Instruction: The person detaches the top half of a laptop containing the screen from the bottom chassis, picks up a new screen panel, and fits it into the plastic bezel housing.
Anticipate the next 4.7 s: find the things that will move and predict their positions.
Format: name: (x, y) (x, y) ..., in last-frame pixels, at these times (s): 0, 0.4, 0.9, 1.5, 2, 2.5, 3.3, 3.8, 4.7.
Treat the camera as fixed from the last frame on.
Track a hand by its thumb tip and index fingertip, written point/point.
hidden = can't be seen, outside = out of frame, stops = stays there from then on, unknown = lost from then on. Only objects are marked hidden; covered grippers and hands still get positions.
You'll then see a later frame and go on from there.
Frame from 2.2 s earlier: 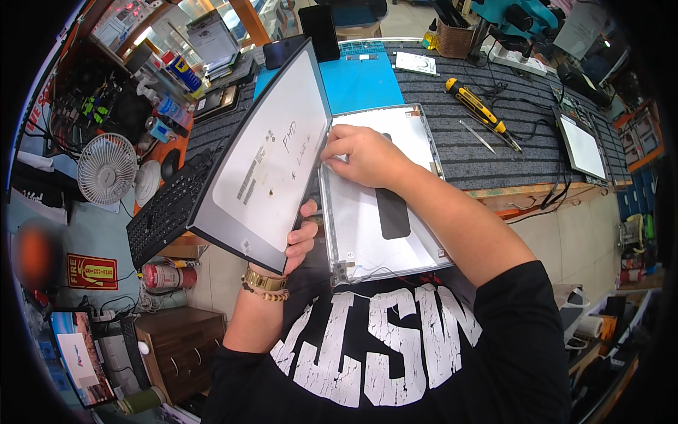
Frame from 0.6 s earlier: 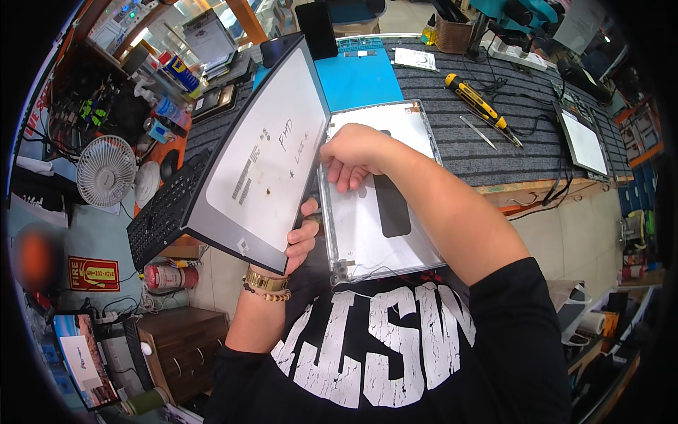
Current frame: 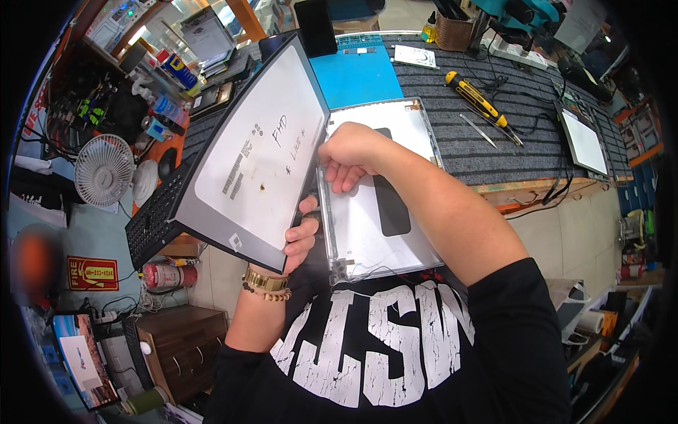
LCD panel with handwriting on its back: (262, 154) (236, 159) (328, 87) hidden hidden hidden hidden hidden hidden
LCD panel with clean white back: (584, 143) (584, 143) (584, 143) (584, 143) (584, 143) (584, 143) (584, 143) (587, 144) (456, 121)
left hand: (268, 193)/(301, 194) (238, 197)/(275, 191) (274, 166)/(237, 125) (259, 179)/(254, 145) (270, 184)/(268, 172) (282, 189)/(280, 181) (275, 190)/(278, 185) (275, 190)/(279, 186) (214, 116)/(295, 124)
right hand: (326, 162)/(331, 171) (332, 150)/(340, 152) (365, 252)/(358, 214) unknown

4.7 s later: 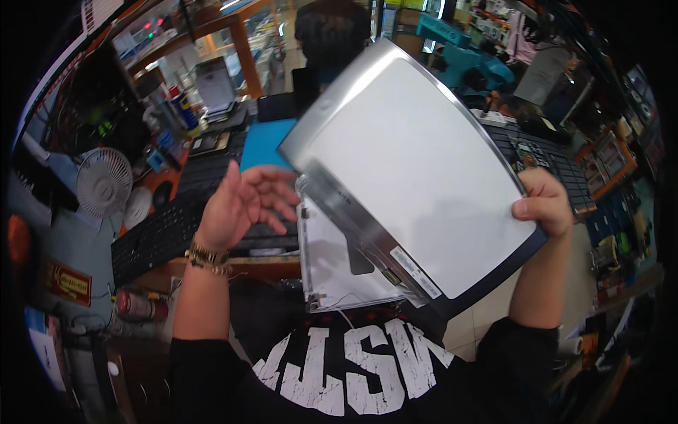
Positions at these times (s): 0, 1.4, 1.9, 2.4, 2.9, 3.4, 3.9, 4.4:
LCD panel with clean white back: (413, 180) (224, 214) (229, 208) (234, 205) (238, 197) stops
left hand: (231, 162)/(288, 178) (185, 202)/(199, 206) (194, 195)/(207, 201) (206, 187)/(217, 194) (228, 174)/(228, 186) (241, 173)/(230, 186) (256, 167)/(240, 174) (254, 166)/(234, 172)
right hand: (521, 210)/(513, 210) (315, 211)/(323, 223) (309, 208)/(313, 221) (309, 207)/(311, 217) stops

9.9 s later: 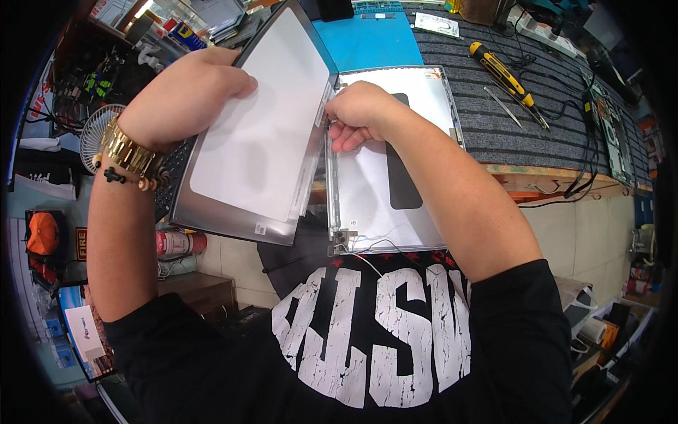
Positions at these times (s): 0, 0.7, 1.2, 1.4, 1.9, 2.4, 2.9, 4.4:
left hand: (251, 91)/(242, 90) (239, 98)/(244, 93) (245, 88)/(245, 92) (243, 90)/(248, 91) (244, 90)/(242, 92) (241, 94)/(250, 92) (247, 84)/(237, 96) (249, 77)/(246, 88)

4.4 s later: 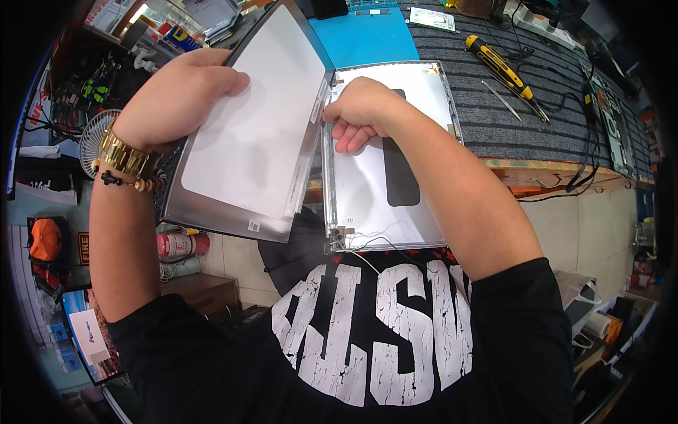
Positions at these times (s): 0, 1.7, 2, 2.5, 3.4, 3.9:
left hand: (243, 78)/(241, 89) (237, 83)/(228, 93) (240, 82)/(232, 93) (241, 80)/(242, 89) (239, 83)/(238, 92) (240, 82)/(236, 92)

